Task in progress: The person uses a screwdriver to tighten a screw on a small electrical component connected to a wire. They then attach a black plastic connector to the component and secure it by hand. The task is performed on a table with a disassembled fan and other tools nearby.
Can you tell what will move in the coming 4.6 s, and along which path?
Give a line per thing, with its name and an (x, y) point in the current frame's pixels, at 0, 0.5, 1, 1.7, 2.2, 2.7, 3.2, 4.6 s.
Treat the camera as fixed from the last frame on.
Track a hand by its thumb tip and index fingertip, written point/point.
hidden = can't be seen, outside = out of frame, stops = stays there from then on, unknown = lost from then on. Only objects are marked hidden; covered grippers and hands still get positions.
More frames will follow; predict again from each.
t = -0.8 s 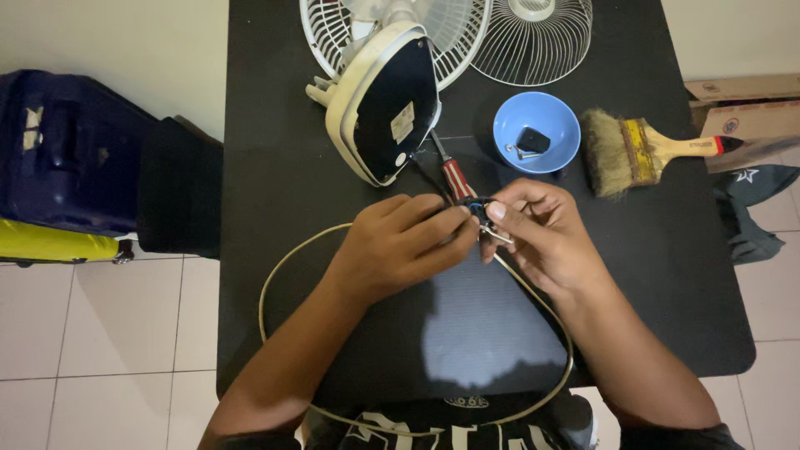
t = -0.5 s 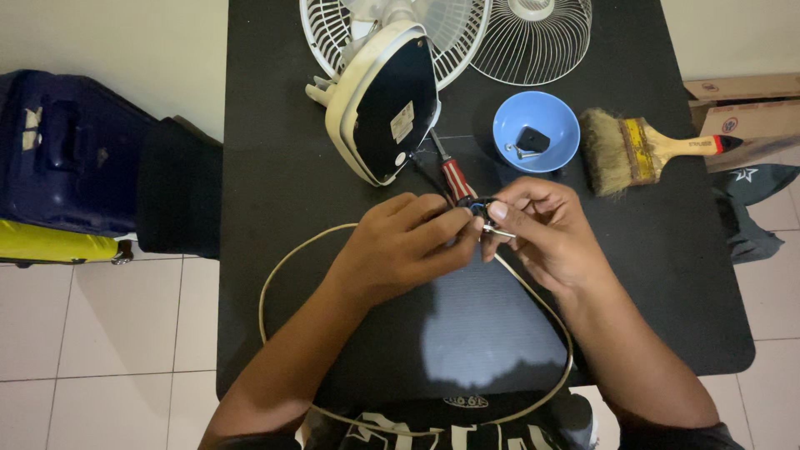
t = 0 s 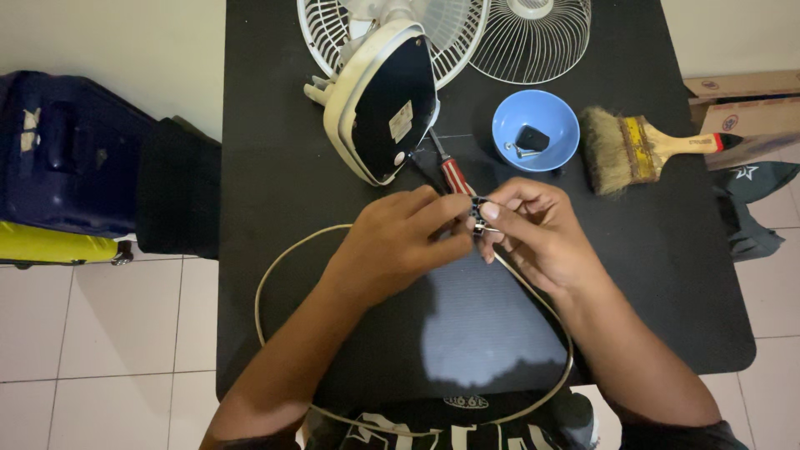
black electrical plug with white cord: (479, 215) (481, 210) (483, 216) (470, 225) (466, 223) (463, 216) (459, 197) (461, 201)
left hand: (456, 244)/(456, 241) (453, 223)/(470, 207) (465, 231)/(469, 189) (455, 240)/(462, 225) (464, 234)/(464, 223) (462, 220)/(462, 209) (452, 198)/(446, 194) (457, 205)/(453, 205)
right hand: (490, 206)/(485, 211) (497, 208)/(493, 205) (501, 216)/(501, 210) (488, 225)/(481, 216) (480, 222)/(473, 213) (474, 217)/(465, 203) (478, 210)/(473, 210) (484, 212)/(484, 207)

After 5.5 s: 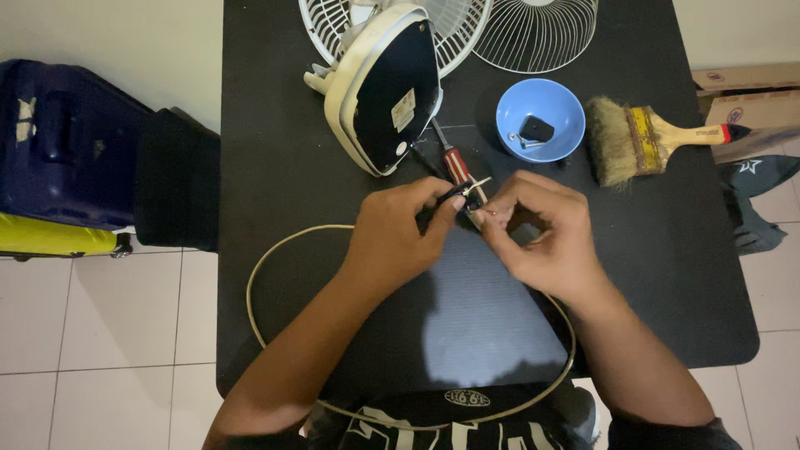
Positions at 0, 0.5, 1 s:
right hand: (477, 217)/(488, 219) (480, 204)/(493, 209) (483, 202)/(491, 193)

